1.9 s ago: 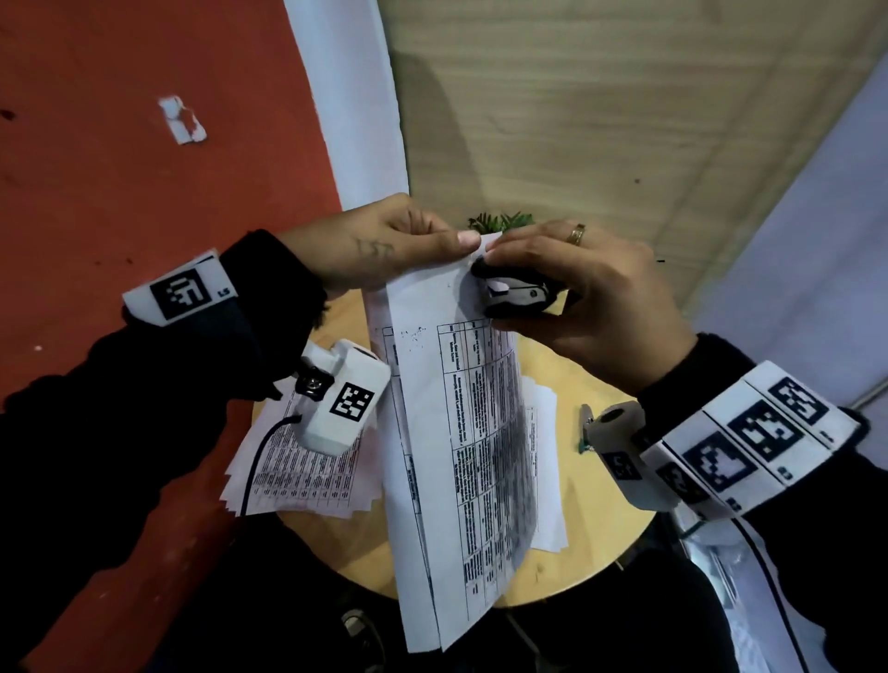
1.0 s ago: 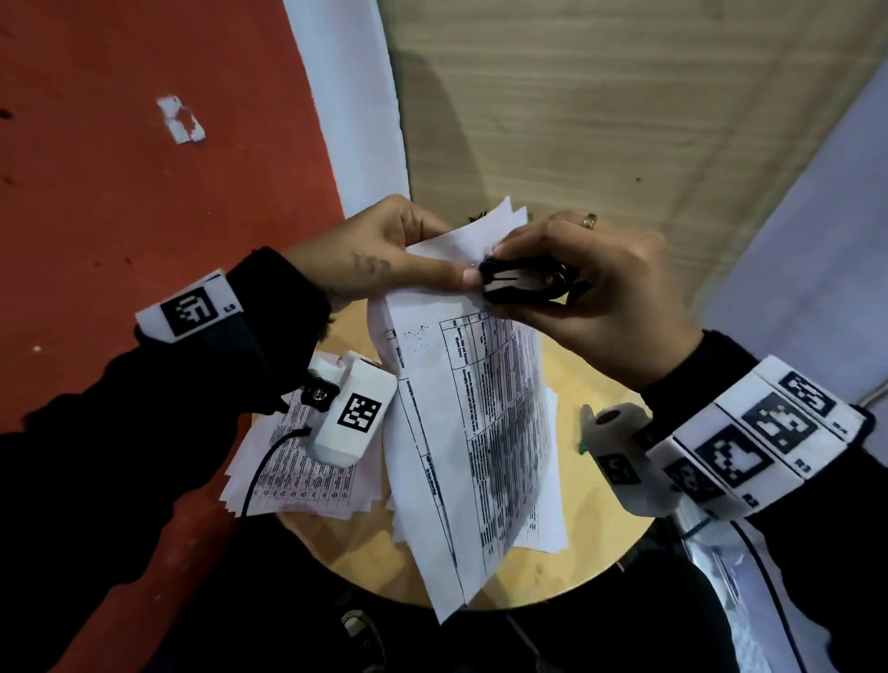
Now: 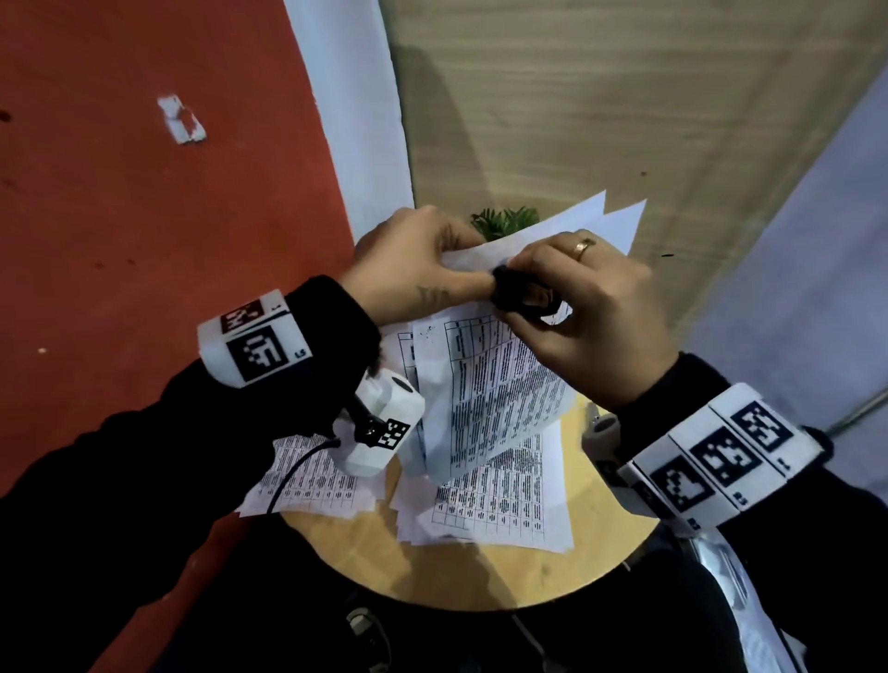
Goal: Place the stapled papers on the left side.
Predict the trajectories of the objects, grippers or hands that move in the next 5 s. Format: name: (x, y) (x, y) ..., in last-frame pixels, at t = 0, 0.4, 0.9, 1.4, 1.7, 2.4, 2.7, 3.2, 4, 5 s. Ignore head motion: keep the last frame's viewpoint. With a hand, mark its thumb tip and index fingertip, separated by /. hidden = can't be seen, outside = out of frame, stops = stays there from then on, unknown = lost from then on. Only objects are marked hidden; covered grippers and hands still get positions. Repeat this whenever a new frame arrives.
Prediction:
black staple remover: (526, 291) (534, 292) (555, 311) (508, 304) (510, 300) (503, 299) (501, 303) (498, 308) (572, 285) (545, 271)
set of printed sheets: (493, 354) (490, 363) (468, 369) (444, 356) (461, 346) (477, 406) (458, 414) (449, 434) (476, 375) (473, 367)
left hand: (514, 274)/(490, 282) (510, 282)/(498, 285) (457, 291)/(450, 299) (449, 297)/(430, 281) (461, 298)/(453, 289) (485, 266)/(463, 301) (481, 264)/(441, 296) (477, 265)/(443, 299) (476, 274)/(433, 300) (492, 291)/(476, 302)
right hand: (509, 301)/(513, 275) (504, 304)/(518, 280) (522, 335)/(538, 294) (500, 344)/(481, 299) (492, 342)/(482, 290) (490, 319)/(476, 267) (489, 319)/(470, 272) (487, 315)/(474, 283) (522, 280)/(527, 247) (491, 296)/(525, 271)

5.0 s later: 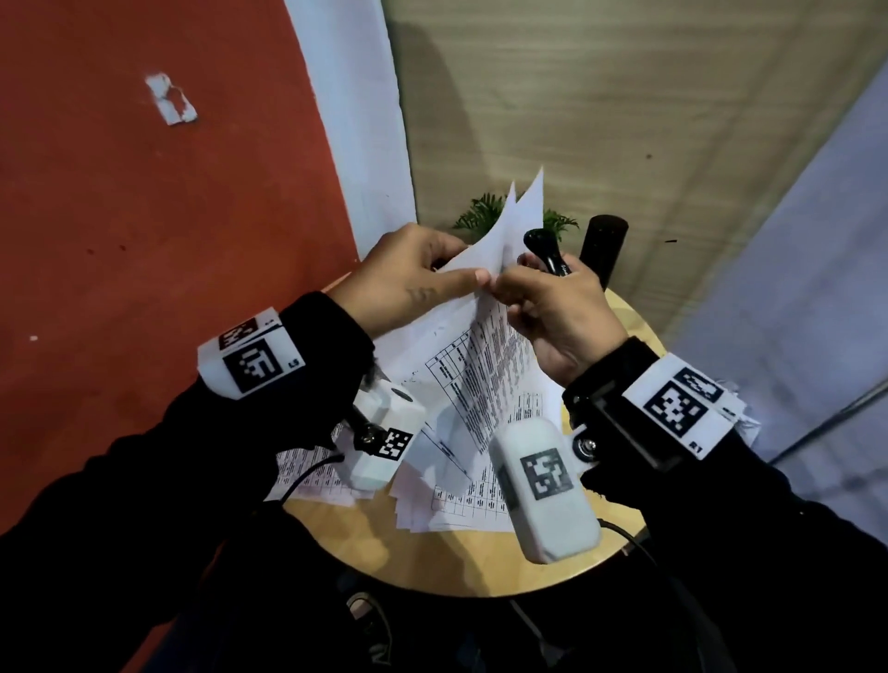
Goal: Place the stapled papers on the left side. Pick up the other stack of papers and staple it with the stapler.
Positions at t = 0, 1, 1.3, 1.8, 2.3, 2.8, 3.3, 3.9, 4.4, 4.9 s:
black staple remover: (547, 254) (558, 245) (550, 296) (568, 279) (577, 245) (534, 454) (524, 485) (521, 486) (525, 482) (563, 427)
set of printed sheets: (472, 354) (479, 334) (455, 335) (471, 325) (440, 291) (337, 388) (330, 422) (326, 432) stops
set of printed sheets: (465, 500) (465, 500) (465, 500) (465, 500) (465, 500) (465, 500) (465, 500) (465, 500) (499, 362) (526, 351)
left hand: (492, 275)/(475, 287) (467, 262)/(437, 280) (436, 258)/(413, 268) (450, 252)/(444, 246) (389, 297)/(385, 272) (288, 375)/(280, 364) (271, 405)/(263, 392) (460, 423)/(427, 406) (454, 409)/(436, 407) (443, 386)/(440, 381)
right hand: (491, 280)/(526, 254) (513, 267)/(550, 238) (523, 303)/(535, 291) (527, 316)/(525, 289) (547, 255)/(552, 236) (525, 463)/(530, 454) (517, 488)/(534, 478) (520, 484)/(533, 477) (529, 485)/(534, 479) (540, 436)/(544, 427)

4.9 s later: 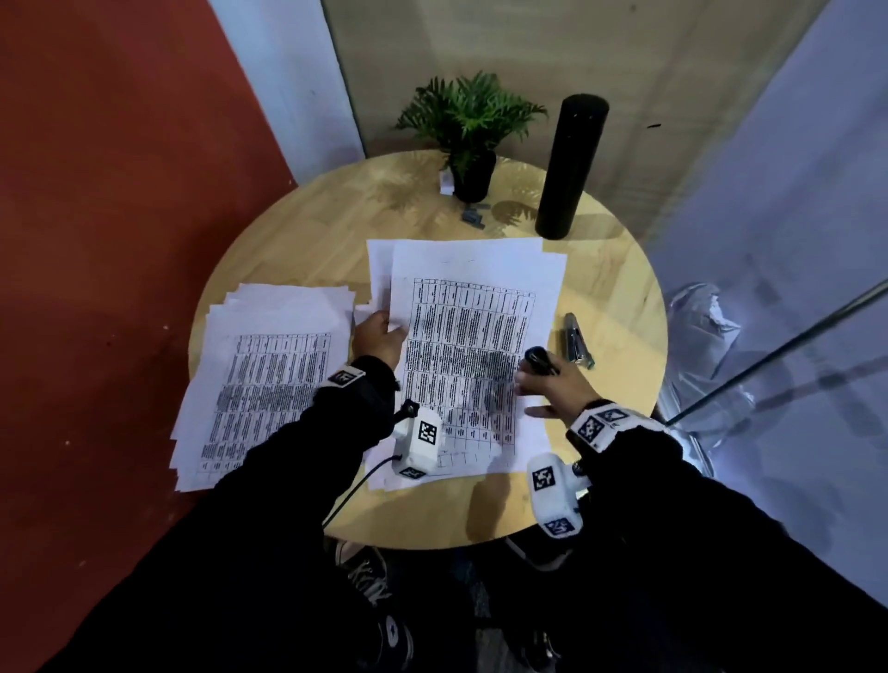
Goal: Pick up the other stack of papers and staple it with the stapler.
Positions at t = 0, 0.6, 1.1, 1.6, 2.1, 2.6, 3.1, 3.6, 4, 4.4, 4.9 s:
black staple remover: (540, 362) (563, 243) (589, 205) (605, 216) (563, 153) (461, 188) (460, 194) (461, 199) (452, 181) (491, 187) (576, 130)
set of printed sheets: (465, 354) hidden (374, 351) (350, 396) (401, 379) (399, 412) (400, 419) (413, 419) (391, 416) (415, 386) (419, 408)
left hand: (404, 328)/(400, 322) (359, 280)/(350, 260) (393, 216)/(334, 72) (356, 169)/(344, 154) (342, 79)/(340, 166) (394, 106)/(331, 189) (427, 95)/(358, 180) (428, 94)/(347, 187) (410, 93)/(343, 183) (413, 85)/(355, 179) (436, 171)/(399, 190)
right hand: (515, 375)/(519, 364) (523, 268)/(518, 243) (560, 249)/(525, 214) (572, 177)/(563, 189) (479, 189)/(548, 95) (432, 238)/(422, 132) (417, 221)/(414, 129) (425, 212)/(420, 159) (408, 216)/(415, 119) (414, 226)/(454, 102) (504, 99)/(510, 113)

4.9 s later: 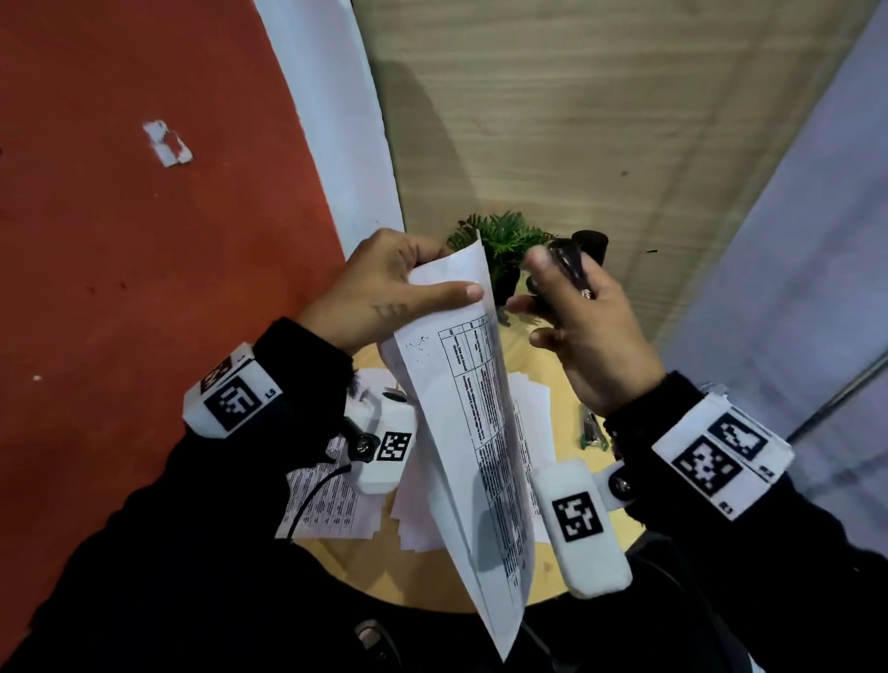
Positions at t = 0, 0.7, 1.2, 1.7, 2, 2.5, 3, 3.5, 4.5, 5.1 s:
black staple remover: (565, 268) (538, 245) (548, 245) (523, 222) (512, 223) (470, 254) (513, 238) (494, 232) (554, 228) (496, 282)
set of printed sheets: (472, 423) (457, 366) (486, 368) (477, 374) (488, 378) (472, 380) (470, 343) (437, 326) (456, 367) (451, 394)
left hand: (489, 287)/(462, 295) (484, 265)/(449, 285) (490, 261)/(465, 279) (493, 262)/(485, 278) (480, 250)/(486, 254) (479, 261)/(484, 281) (474, 250)/(469, 262) (430, 265)/(437, 257) (458, 252)/(440, 269) (472, 258)/(454, 276)
right hand: (525, 252)/(529, 258) (472, 270)/(508, 236) (486, 273)/(523, 246) (468, 263)/(504, 222) (468, 250)/(488, 207) (463, 272)/(448, 209) (479, 273)/(500, 240) (472, 259)/(483, 199) (519, 217)/(519, 223) (478, 297)/(459, 247)

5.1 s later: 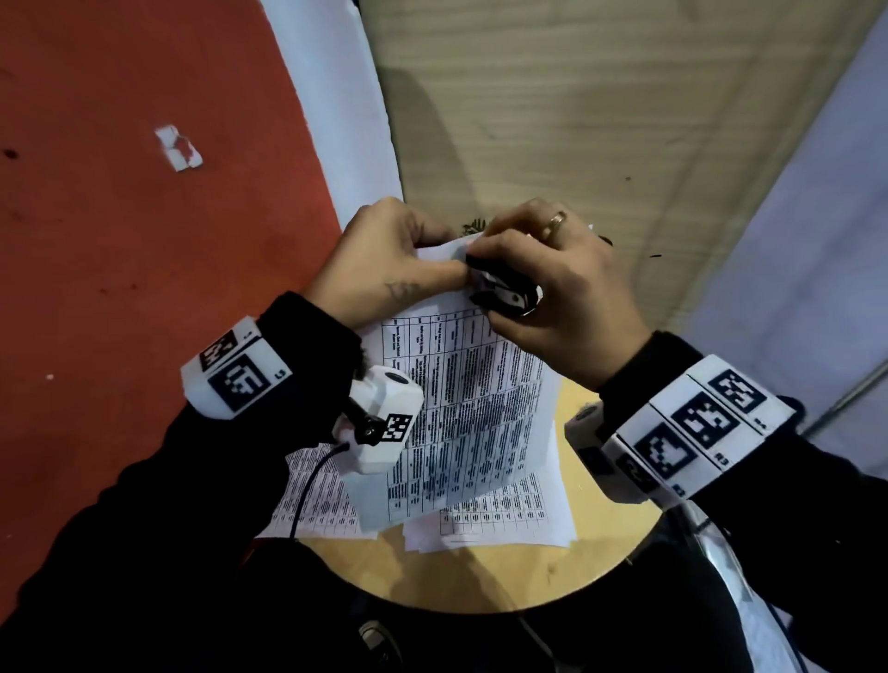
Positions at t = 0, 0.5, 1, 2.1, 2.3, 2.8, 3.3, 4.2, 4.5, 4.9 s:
black staple remover: (502, 286) (502, 287) (503, 289) (527, 237) (520, 242) (527, 274) (536, 272) (499, 311) (505, 440) (516, 512)
set of printed sheets: (458, 395) (455, 395) (452, 395) (462, 381) (456, 382) (423, 356) (428, 334) (374, 368) (329, 424) (333, 449)
left hand: (480, 263)/(462, 280) (476, 275)/(472, 276) (481, 284)/(484, 283) (473, 259)/(457, 282) (470, 260)/(469, 274) (446, 251)/(448, 247) (426, 261)/(418, 267) (343, 352)/(337, 334) (293, 402)/(283, 399) (288, 432)/(270, 431)
right hand: (485, 300)/(467, 252) (487, 297)/(471, 257) (488, 300)/(477, 268) (462, 256)/(507, 203) (467, 257)/(500, 207) (493, 305)/(510, 267) (499, 284)/(517, 264) (466, 322)/(480, 306) (493, 450)/(496, 439) (524, 516)/(499, 491)

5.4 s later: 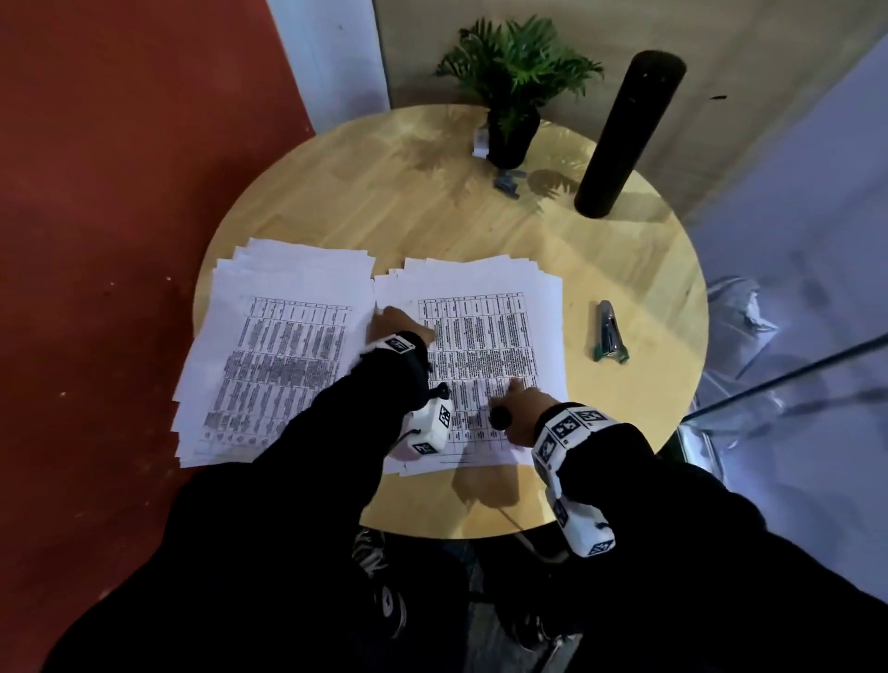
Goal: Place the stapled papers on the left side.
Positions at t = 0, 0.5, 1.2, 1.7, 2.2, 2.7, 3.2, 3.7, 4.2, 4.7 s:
black staple remover: (501, 416) (496, 416) (496, 414) (599, 246) (656, 186) (845, 73) outside hidden hidden hidden
set of printed sheets: (475, 361) (475, 361) (474, 359) (469, 279) (495, 252) (552, 209) (568, 101) (433, 137) (505, 352) (439, 379)
left hand: (441, 332)/(405, 328) (438, 321)/(394, 317) (436, 324)/(411, 318) (416, 279)/(409, 255) (397, 182)/(368, 143) outside unknown
right hand: (516, 426)/(494, 407) (511, 426)/(492, 409) (510, 424)/(490, 408) (562, 245)/(571, 239) (604, 196)/(633, 168) (737, 88)/(791, 52) outside unknown

